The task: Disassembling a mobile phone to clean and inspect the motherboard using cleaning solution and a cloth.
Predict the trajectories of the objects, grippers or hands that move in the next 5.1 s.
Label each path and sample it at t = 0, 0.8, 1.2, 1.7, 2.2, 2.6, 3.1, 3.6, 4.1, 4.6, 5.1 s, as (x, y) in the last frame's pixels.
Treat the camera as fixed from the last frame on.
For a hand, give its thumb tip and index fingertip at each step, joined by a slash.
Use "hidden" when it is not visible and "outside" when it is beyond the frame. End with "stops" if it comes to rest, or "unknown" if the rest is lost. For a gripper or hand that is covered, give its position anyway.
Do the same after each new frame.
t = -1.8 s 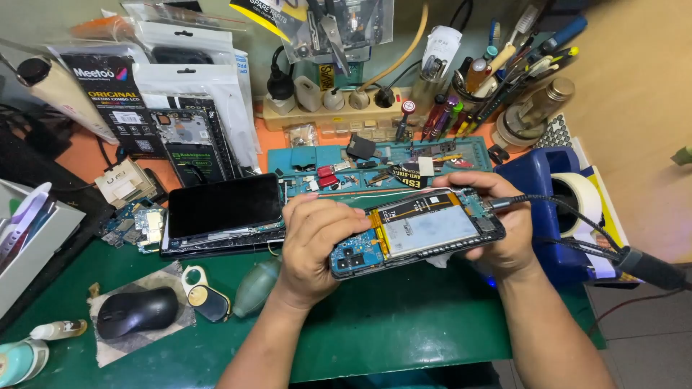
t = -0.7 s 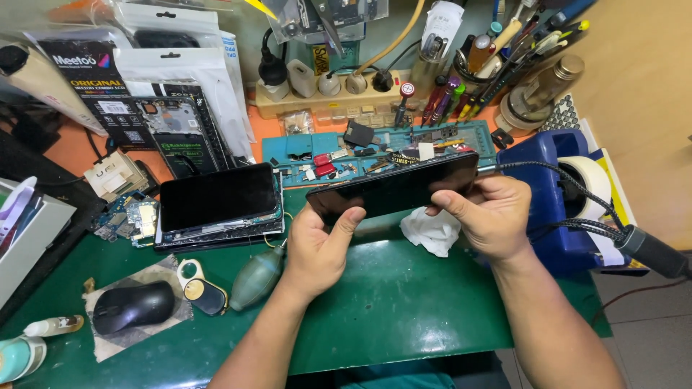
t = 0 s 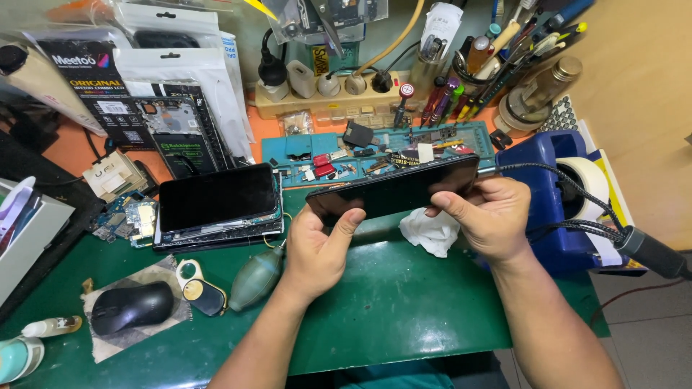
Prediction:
opened smartphone with exposed battery: (394, 191) (420, 215) (423, 214) (428, 220) (428, 220) (426, 221) (402, 198) (399, 199) stops
blue phone motherboard: hidden (362, 243) (364, 227) (372, 233) (370, 238) (367, 244) hidden hidden hidden hidden hidden
black braided multi-head charging cable: (625, 239) (609, 218) (615, 226) (624, 231) (626, 231) (622, 231) stops
left hand: (357, 212)/(354, 211) (366, 226)/(367, 219) (348, 244)/(371, 246) (353, 261)/(376, 257) (356, 250)/(379, 239) (359, 249)/(376, 239) (360, 223)/(352, 210) stops
right hand: (435, 198)/(439, 196) (444, 243)/(451, 135) (453, 245)/(468, 137) (465, 261)/(490, 136) (463, 257)/(479, 139) (464, 255)/(461, 139) (438, 193)/(439, 156) (438, 194)/(436, 161) (437, 194)/(435, 162) (436, 196)/(435, 166) (436, 197)/(434, 168)

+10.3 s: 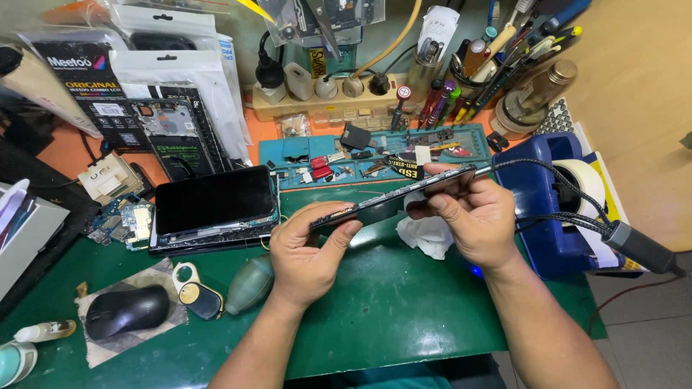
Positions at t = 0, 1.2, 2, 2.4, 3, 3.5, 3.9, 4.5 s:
opened smartphone with exposed battery: (394, 201) (389, 199) (391, 199) (403, 216) (398, 215) (369, 227) (354, 231) (381, 256)
blue phone motherboard: hidden hidden hidden hidden (338, 219) (313, 233) (297, 232) (323, 244)
black braided multi-head charging cable: (613, 233) (604, 222) (608, 226) (616, 234) (614, 245) (579, 249) (569, 251) (605, 279)
left hand: (357, 220)/(348, 210) (348, 206)/(346, 196) (359, 215)/(348, 196) (371, 233)/(363, 231) (370, 241)/(319, 166) (375, 275)/(344, 189) (359, 277)/(333, 194) (373, 304)/(366, 212)
right hand: (433, 198)/(432, 170) (431, 197)/(431, 189) (430, 196)/(430, 192) (483, 244)/(434, 160) (463, 246)/(459, 136) (430, 266)/(435, 144) (477, 291)/(486, 272) (471, 284)/(479, 268)

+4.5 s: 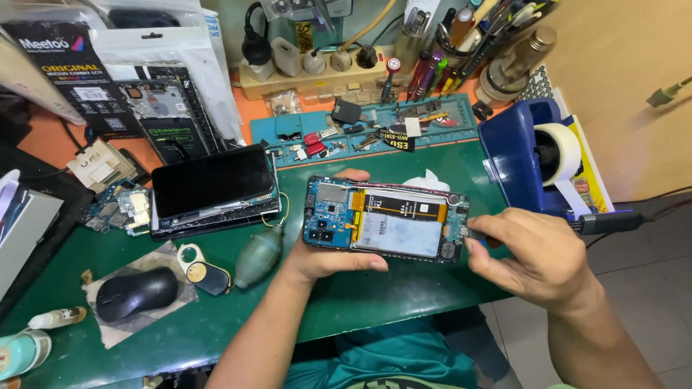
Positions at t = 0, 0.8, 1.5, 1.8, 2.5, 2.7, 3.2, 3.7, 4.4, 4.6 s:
opened smartphone with exposed battery: (385, 220) (364, 209) (364, 199) (371, 202) (362, 206) (363, 204) (364, 202) (356, 189) (367, 209) (367, 210)
blue phone motherboard: (330, 213) (360, 168) (364, 165) (372, 170) (358, 164) (360, 162) (363, 164) (351, 162) (365, 143) (373, 151)
left hand: (380, 264)/(368, 181) (316, 207)/(391, 188) (337, 206)/(374, 181) (347, 211)/(382, 192) (323, 200)/(392, 190) (327, 199)/(386, 182) (335, 199)/(372, 181) (344, 209)/(361, 167) (325, 170)/(378, 168) (378, 195)/(373, 166)
right hand: (467, 240)/(474, 226) (465, 323)/(475, 300) (339, 287)/(388, 268) (345, 285)/(390, 263) (365, 281)/(407, 265) (363, 280)/(406, 264) (372, 227)/(401, 218) (359, 169)/(372, 140) (401, 151)/(399, 143) (413, 158)/(412, 152)

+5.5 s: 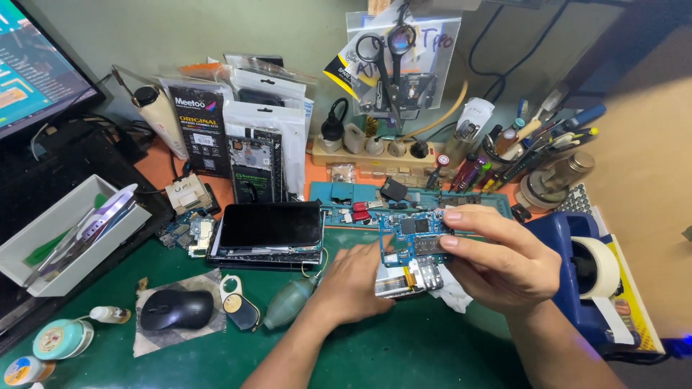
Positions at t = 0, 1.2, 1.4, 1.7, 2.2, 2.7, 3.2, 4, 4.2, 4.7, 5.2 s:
opened smartphone with exposed battery: (409, 279) (382, 260) stops
blue phone motherboard: (416, 237) (423, 267) (424, 263) (423, 263) (422, 265) (422, 264) (421, 265) (422, 267) (423, 267) (414, 270) (409, 270)
left hand: (391, 307)/(392, 236) (421, 297)/(415, 245) (420, 291)/(412, 239) (419, 291)/(412, 238) (417, 294)/(409, 241) (417, 292)/(406, 232) (417, 288)/(409, 233) (418, 300)/(409, 235) (417, 300)/(409, 238) (403, 261)/(395, 225) (404, 259)/(405, 246)
right hand: (448, 246)/(451, 241) (442, 290)/(449, 273) (439, 292)/(450, 268) (436, 291)/(455, 262) (435, 292)/(458, 261) (433, 290)/(456, 261) (433, 290)/(456, 264) (436, 293)/(457, 263) (437, 295)/(458, 263) (425, 298)/(441, 273) (425, 301)/(436, 255)

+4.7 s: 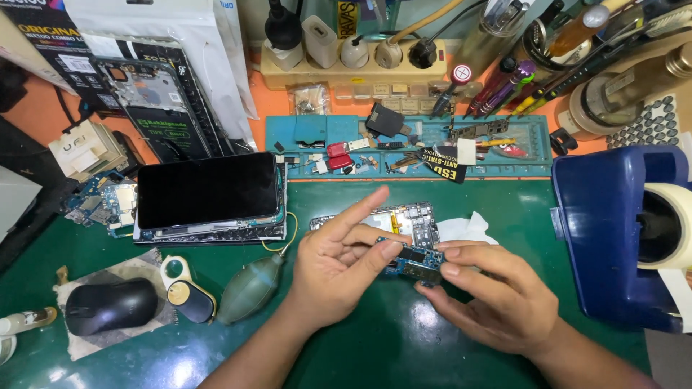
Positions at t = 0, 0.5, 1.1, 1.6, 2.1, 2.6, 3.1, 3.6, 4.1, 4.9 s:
blue phone motherboard: (412, 260) (406, 260) (411, 258) (414, 262) (415, 259) (421, 232) (424, 232) (425, 233) stops
left hand: (395, 251)/(385, 193) (398, 245)/(399, 221) (410, 261)/(413, 225) (412, 263)/(415, 232) (412, 264)/(411, 218) (404, 263)/(391, 209) (407, 268)/(393, 202) (409, 271)/(393, 205) (409, 272)/(395, 210) (411, 278)/(395, 207)
right hand: (427, 291)/(453, 270) (427, 303)/(445, 237) (439, 261)/(434, 250) (438, 264)/(439, 258) (442, 262)/(443, 258) (456, 255)/(453, 248) (460, 259)/(457, 252) (459, 260)/(456, 253) (455, 260)/(451, 253) (460, 265)/(456, 258)

